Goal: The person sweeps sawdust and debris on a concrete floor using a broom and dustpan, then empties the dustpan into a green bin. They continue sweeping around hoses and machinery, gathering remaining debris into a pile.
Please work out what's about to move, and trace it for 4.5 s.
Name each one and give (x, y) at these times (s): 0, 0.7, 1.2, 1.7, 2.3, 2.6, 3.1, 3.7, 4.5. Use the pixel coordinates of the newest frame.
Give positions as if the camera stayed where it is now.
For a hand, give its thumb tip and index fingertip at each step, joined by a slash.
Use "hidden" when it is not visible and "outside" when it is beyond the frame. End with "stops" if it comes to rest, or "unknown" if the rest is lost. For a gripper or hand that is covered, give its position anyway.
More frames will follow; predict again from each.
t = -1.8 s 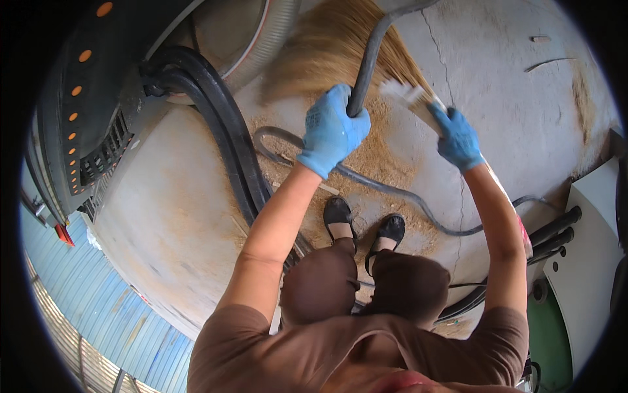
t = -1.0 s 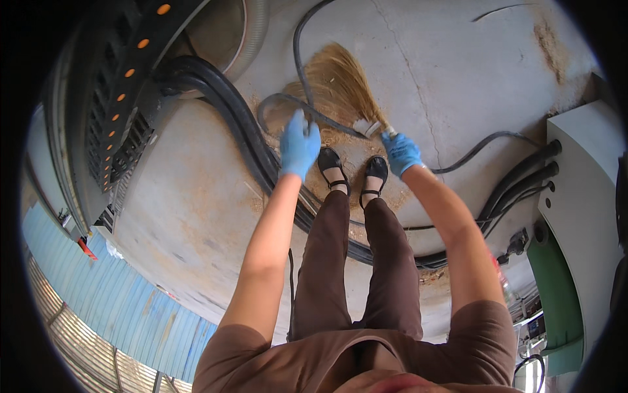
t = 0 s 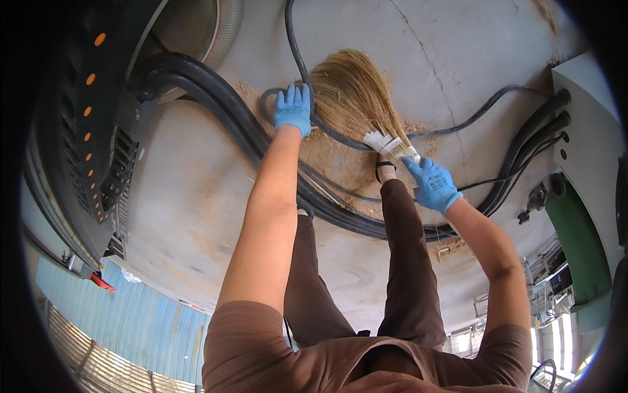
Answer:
straw broom with taped handle: (394, 149) (415, 159) (496, 188) (464, 165) (438, 146) (327, 202) (340, 282) (384, 307) (376, 310)
thin dark gray cable: (270, 98) (239, 159) (304, 7) (341, 1) stops
left hand: (304, 117)/(304, 85) (302, 159)/(294, 150) unknown
right hand: (417, 188)/(405, 159) (425, 208)/(430, 173) (475, 238)/(499, 210) (452, 228)/(453, 206) (404, 180)/(425, 160) (314, 237)/(326, 217) (332, 313)/(347, 289) (362, 330)/(377, 318) (355, 327)/(366, 321)

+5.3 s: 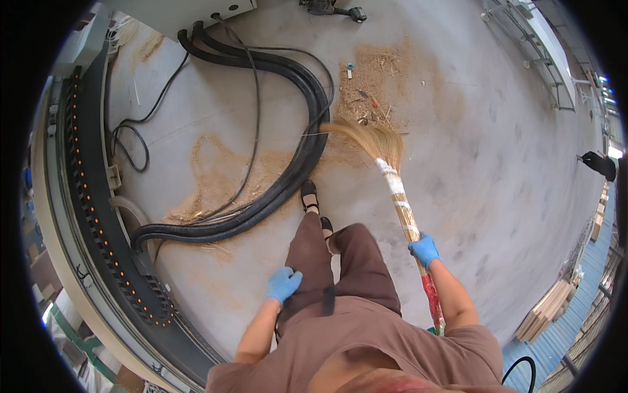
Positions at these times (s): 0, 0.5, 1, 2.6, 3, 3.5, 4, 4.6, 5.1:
straw broom with taped handle: (394, 183) (380, 55) (381, 92) (393, 58) (388, 66) (388, 69) (368, 126) (378, 139) (383, 90)
bundle of thick black hoses: (299, 169) (299, 169) (299, 169) (299, 169) (293, 141) (296, 132) (283, 138) (282, 138) (288, 128)
left hand: (301, 274)/(293, 280) (349, 256)/(340, 269) (418, 246)/(417, 252) (353, 139)/(331, 130) (328, 110)/(303, 103) (321, 109)/(295, 100) (317, 109)/(288, 102) (314, 110)/(285, 104) (316, 111)/(291, 103)
right hand: (411, 246)/(412, 237) (403, 97)/(405, 81) (411, 128)/(405, 110) (425, 94)/(422, 78) (416, 107)/(416, 95) (416, 108)/(416, 93) (419, 138)/(409, 127) (429, 134)/(419, 125) (427, 118)/(420, 105)

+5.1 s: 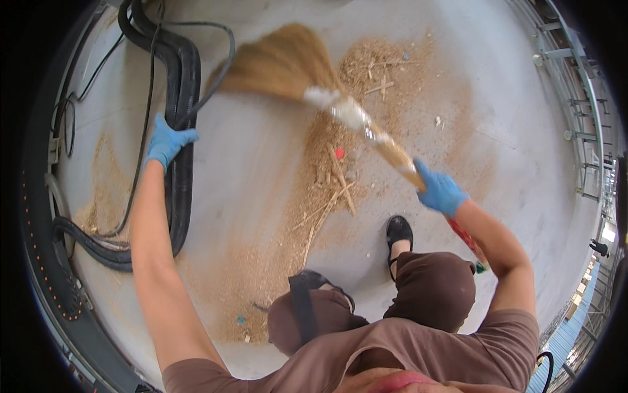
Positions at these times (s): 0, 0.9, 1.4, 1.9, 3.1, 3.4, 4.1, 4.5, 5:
straw broom with taped handle: (350, 114) (441, 46) (396, 188) (329, 381) (359, 358) (485, 150) (491, 151) (429, 369) (554, 256)
bundle of thick black hoses: (181, 152) (199, 196) stops
left hand: (195, 135)/(166, 114) (241, 240)/(217, 219) outside/(313, 389) outside outside outside/(426, 392) (456, 388)/(443, 381) outside outside
right hand: (423, 192)/(418, 162) (453, 91)/(451, 73) (460, 279)/(446, 232) outside/(384, 379) (450, 368)/(424, 347) (553, 242)/(539, 202) (512, 252)/(505, 217) outside/(457, 377) (560, 324)/(557, 295)

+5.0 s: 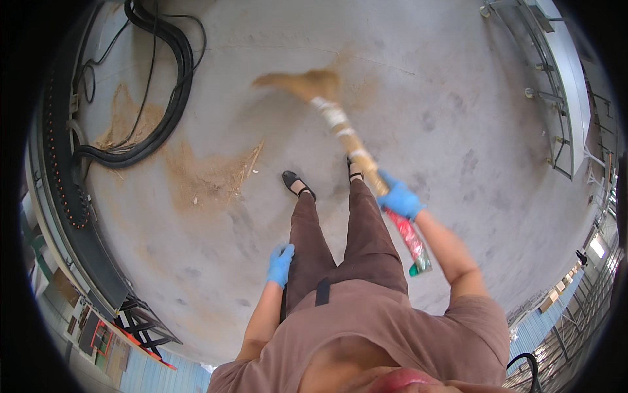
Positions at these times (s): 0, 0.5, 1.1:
straw broom with taped handle: (334, 116) (374, 93) (302, 195)
left hand: (291, 247)/(291, 244) (331, 253)/(327, 250) (305, 265)/(302, 260)
right hand: (379, 198)/(380, 171) (372, 148)/(377, 133) (360, 253)/(354, 226)

